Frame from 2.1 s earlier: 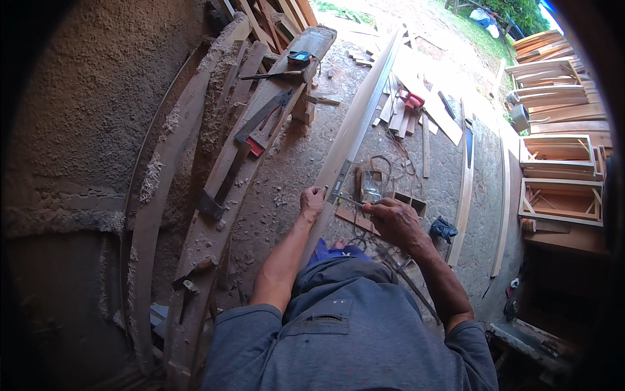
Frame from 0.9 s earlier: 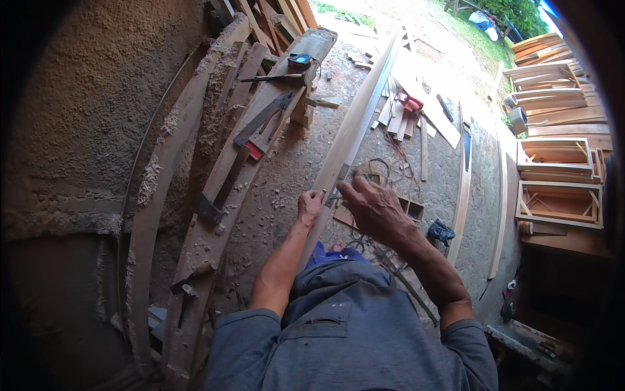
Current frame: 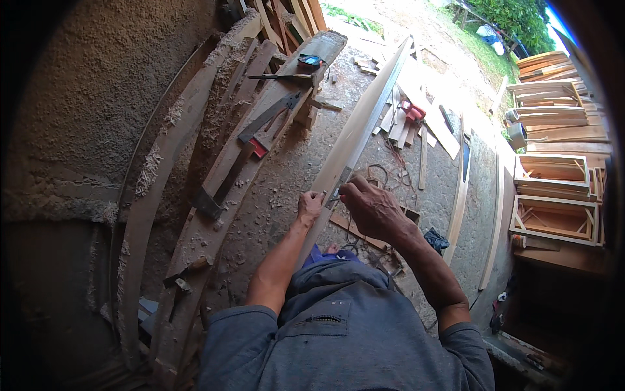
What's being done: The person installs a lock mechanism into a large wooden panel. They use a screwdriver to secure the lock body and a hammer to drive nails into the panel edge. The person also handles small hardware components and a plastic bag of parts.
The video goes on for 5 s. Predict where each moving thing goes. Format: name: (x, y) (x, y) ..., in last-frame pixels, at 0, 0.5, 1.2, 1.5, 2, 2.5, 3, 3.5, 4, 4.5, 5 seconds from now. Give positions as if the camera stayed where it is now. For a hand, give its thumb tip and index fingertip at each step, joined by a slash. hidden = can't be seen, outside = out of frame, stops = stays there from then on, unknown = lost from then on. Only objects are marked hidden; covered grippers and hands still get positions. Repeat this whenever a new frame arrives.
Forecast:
right hand: (343, 203)/(341, 185) (339, 204)/(342, 181) (337, 203)/(336, 179) (338, 202)/(338, 184) (343, 198)/(345, 179) (341, 199)/(343, 177) (336, 193)/(336, 180) (338, 194)/(342, 182) (344, 197)/(344, 185) (339, 201)/(345, 188) (349, 200)/(346, 187)

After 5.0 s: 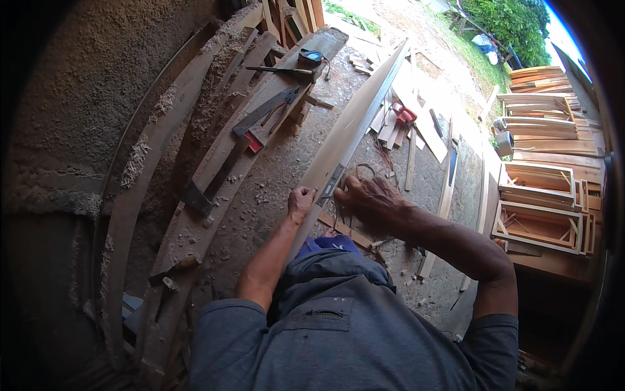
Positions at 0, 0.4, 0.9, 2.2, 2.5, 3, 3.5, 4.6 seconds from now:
large wooden door panel: (337, 153) (323, 186) (321, 185) (323, 151) (329, 156) (318, 154) (318, 134) (273, 186)
red-handled screwdriver: (334, 198) (351, 211) (352, 208) (367, 233) (366, 254) (342, 227) (340, 216) hidden
left hand: (315, 190)/(311, 195) (327, 198)/(325, 202) (326, 201)/(326, 204) (309, 187)/(305, 163) (304, 186)/(294, 164) (279, 181)/(266, 168) (295, 165)/(273, 153) (266, 147)/(254, 146)
right hand: (350, 203)/(347, 190) (364, 221)/(366, 213) (368, 222)/(368, 213) (370, 238)/(370, 236) (368, 255)/(367, 255) (343, 232)/(344, 229) (355, 194)/(354, 191) (316, 188)/(318, 183)

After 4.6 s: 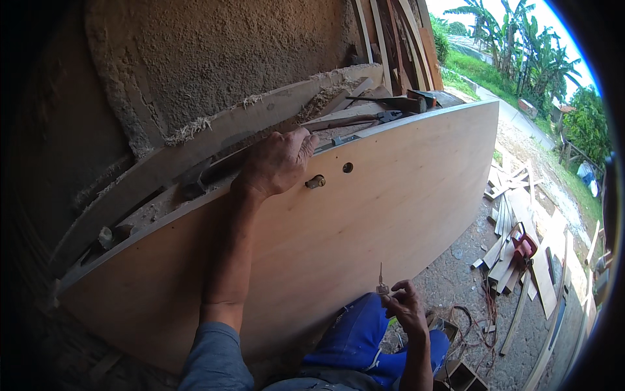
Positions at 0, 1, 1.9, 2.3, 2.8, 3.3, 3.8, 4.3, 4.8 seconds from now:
large wooden door panel: (308, 230) (319, 246) (312, 249) (314, 250) (315, 251) (317, 252) (316, 251) (323, 251) (328, 253)
bunch of keys: (382, 284) (378, 276) (346, 201) (340, 196) (342, 197) (340, 198) (347, 202) (344, 200) (337, 201)
left hand: (317, 141)/(305, 144) (324, 157)/(310, 165) (328, 165)/(313, 166) (330, 165)/(315, 168) (331, 166)/(316, 166) (335, 168)/(321, 169) (320, 164)/(313, 162) (312, 169)/(312, 154) (308, 175)/(304, 156)
right hand: (385, 298)/(392, 292) (372, 231)/(365, 231) (354, 205)/(355, 191) (347, 200)/(347, 191) (352, 203)/(351, 197) (346, 206)/(343, 202) (353, 211)/(354, 211) (343, 199)/(352, 199) (348, 222)/(348, 213)

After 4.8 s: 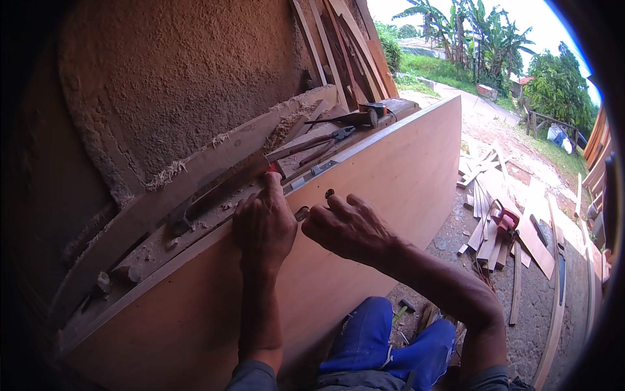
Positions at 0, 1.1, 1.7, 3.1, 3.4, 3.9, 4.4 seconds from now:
bunch of keys: (307, 215) hidden hidden (304, 220) (313, 249) (324, 234) (318, 242)
left hand: (278, 197)/(272, 182) (276, 196)/(274, 186) (279, 192)/(277, 182) (274, 201)/(274, 191) (279, 201)/(279, 191) (285, 202)/(289, 187) (282, 203)/(285, 187)
right hand: (320, 232)/(318, 224) (316, 237)/(311, 228) (316, 236)/(308, 230) (315, 232)/(317, 227) (313, 226)/(322, 226) (320, 208)/(314, 215) (312, 212)/(318, 236)

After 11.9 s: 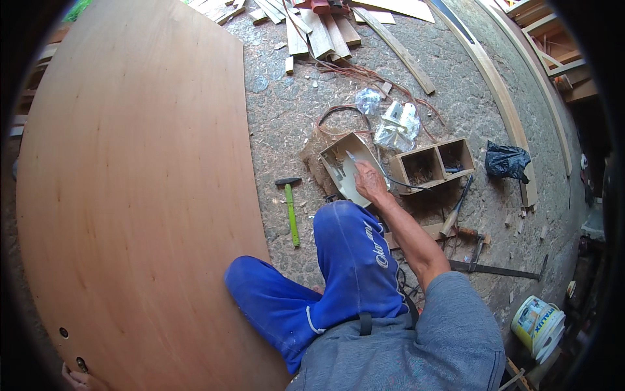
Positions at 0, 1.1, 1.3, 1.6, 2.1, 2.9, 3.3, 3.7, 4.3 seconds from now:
large wooden door panel: (146, 205) (132, 271) stops
small clear bag of screws: (353, 161) (292, 204) (272, 229) (274, 246) (272, 249) (275, 237) (276, 242) (272, 242) (276, 250)
left hand: (68, 366)/(68, 365) (219, 276)/(220, 259) (265, 245)/(268, 232) (268, 244)/(268, 238) (269, 244)/(269, 241) (272, 242)/(269, 231) (271, 243)/(268, 233) (267, 243)/(263, 235) (275, 251)/(274, 249)
right hand: (356, 176)/(356, 166) (306, 200)/(305, 197) (289, 227)/(289, 223) (281, 243)/(278, 240) (278, 248)/(278, 245) (283, 231)/(281, 232) (282, 234)/(280, 233) (282, 237)/(282, 237) (280, 253)/(283, 248)

